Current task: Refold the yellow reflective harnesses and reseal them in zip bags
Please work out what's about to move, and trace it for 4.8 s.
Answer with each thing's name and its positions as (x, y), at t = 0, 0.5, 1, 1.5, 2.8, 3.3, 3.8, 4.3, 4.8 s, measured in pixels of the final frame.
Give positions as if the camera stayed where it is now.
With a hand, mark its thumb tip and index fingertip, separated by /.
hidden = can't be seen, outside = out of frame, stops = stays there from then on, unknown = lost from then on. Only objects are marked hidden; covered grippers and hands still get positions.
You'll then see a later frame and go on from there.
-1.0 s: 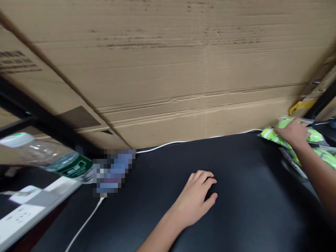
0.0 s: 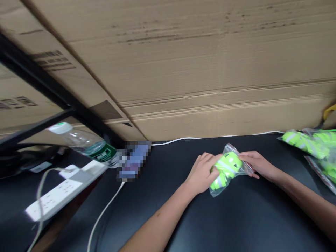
yellow reflective harness: (226, 170) (215, 169) (219, 167) (219, 163) (224, 167) (225, 169) (231, 170) (236, 176) (239, 179)
clear zip bag with red seal: (228, 169) (218, 172) (222, 171) (222, 167) (228, 168) (228, 168) (235, 171) (240, 176) (242, 179)
left hand: (215, 166)/(222, 155) (242, 187)/(228, 178) (235, 181)/(229, 185) (226, 170)/(223, 180) (224, 165)/(210, 176) (229, 188)/(220, 152) (227, 178)/(223, 156) (233, 186)/(227, 157) (235, 183)/(231, 160)
right hand: (237, 156)/(240, 164) (234, 176)/(239, 186) (236, 176)/(245, 188) (236, 169)/(234, 180) (241, 174)/(245, 188) (242, 168)/(240, 168) (245, 173)/(233, 166) (237, 181)/(238, 174) (236, 184)/(237, 173)

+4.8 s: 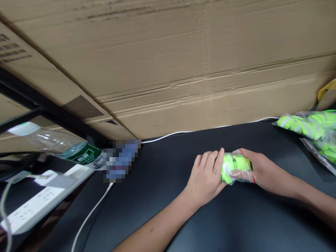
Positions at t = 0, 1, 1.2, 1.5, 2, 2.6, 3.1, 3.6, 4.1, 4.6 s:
yellow reflective harness: (234, 168) (226, 157) (225, 158) (226, 155) (227, 157) (235, 146) (222, 169) (225, 169) stops
clear zip bag with red seal: (236, 168) (225, 156) (225, 156) (224, 154) (224, 156) (185, 140) (198, 132) (221, 138) (216, 138) (227, 136)
left hand: (230, 174)/(224, 150) (221, 157)/(219, 155) (223, 161)/(219, 154) (220, 157)/(216, 148) (221, 157)/(219, 149) (161, 131)/(168, 135) (177, 137)/(188, 137) (190, 138)/(205, 142) (186, 139)/(200, 142) (202, 143)/(213, 146)
right hand: (231, 175)/(232, 163) (230, 162)/(231, 150) (231, 163)/(230, 148) (230, 163)/(231, 146) (230, 166)/(228, 150) (240, 144)/(238, 138) (235, 174)/(225, 174) (239, 176)/(228, 150) (229, 145)/(230, 144) (248, 137)/(238, 139)

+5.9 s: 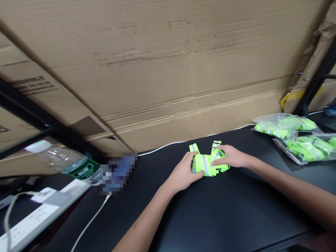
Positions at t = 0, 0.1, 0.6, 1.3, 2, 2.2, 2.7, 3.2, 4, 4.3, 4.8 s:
yellow reflective harness: (209, 162) (210, 163) (208, 173) (209, 166) (212, 178) (214, 180) (214, 175) (223, 193) (230, 202) (234, 198) (227, 204)
left hand: (202, 171)/(200, 153) (204, 172)/(202, 157) (210, 196)/(208, 182) (202, 175)/(205, 167) (210, 204)/(209, 180) (215, 209)/(213, 187) (202, 197)/(213, 197) (227, 232)/(229, 212) (199, 248)/(190, 217) outside/(223, 222) (210, 233)/(207, 216)
right hand: (212, 163)/(214, 156) (214, 167)/(215, 158) (223, 183)/(222, 181) (218, 174)/(217, 167) (228, 189)/(220, 176) (228, 199)/(221, 177) (230, 189)/(227, 193) (249, 224)/(236, 192) (264, 193)/(261, 179) (274, 180)/(274, 167) (268, 173)/(269, 170)

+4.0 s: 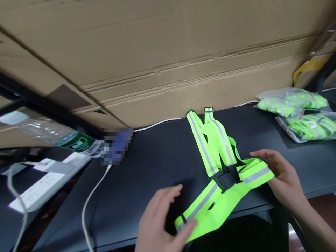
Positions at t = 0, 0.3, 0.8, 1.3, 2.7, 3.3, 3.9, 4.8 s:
yellow reflective harness: (222, 175) (225, 172) (219, 177) (216, 174) (214, 169) (219, 168) (223, 167) (221, 171)
left hand: (190, 210)/(182, 187) (215, 221)/(213, 190) (200, 199)/(199, 186) (213, 168)/(211, 157) (217, 201)/(214, 189) (207, 198)/(207, 193) (219, 139)/(214, 127) (212, 141)/(214, 131)
right hand: (255, 169)/(254, 157) (267, 158)/(269, 146) (263, 151)/(264, 148) (227, 143)/(218, 144) (225, 185)/(221, 181) (243, 188)/(234, 179) (219, 119)/(219, 112) (211, 117)/(209, 114)

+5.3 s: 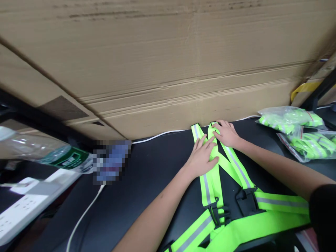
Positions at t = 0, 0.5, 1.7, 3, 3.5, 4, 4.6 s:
yellow reflective harness: (227, 190) (226, 192) (230, 196) (223, 191) (219, 189) (220, 194) (221, 194)
left hand: (218, 158)/(217, 147) (219, 156)/(217, 145) (223, 225)/(226, 206) outside/(216, 186) outside/(221, 186) (218, 225)/(208, 190) (215, 230)/(215, 205)
right hand: (214, 131)/(212, 127) (215, 133)/(211, 127) (250, 210)/(242, 204) (229, 244)/(219, 207) (222, 235)/(215, 189) (230, 225)/(217, 196) (242, 221)/(232, 195)

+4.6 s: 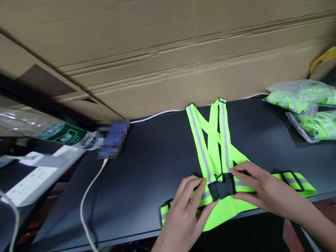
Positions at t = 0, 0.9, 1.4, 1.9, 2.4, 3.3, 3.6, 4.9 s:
yellow reflective harness: (218, 172) (221, 162) (219, 165) (221, 165) (222, 165) (214, 166) (214, 167) (216, 168)
left hand: (210, 202)/(210, 181) (203, 188)/(201, 165) (216, 207)/(220, 184) (223, 200)/(225, 187) (224, 201)/(230, 192) (216, 204)/(225, 192) (220, 205)/(227, 190) unknown
right hand: (237, 196)/(229, 173) (237, 187)/(229, 179) (224, 207)/(218, 174) (228, 202)/(222, 186) (292, 192)/(308, 183) (237, 202)/(225, 197) (241, 202)/(230, 197) (231, 207)/(226, 189)

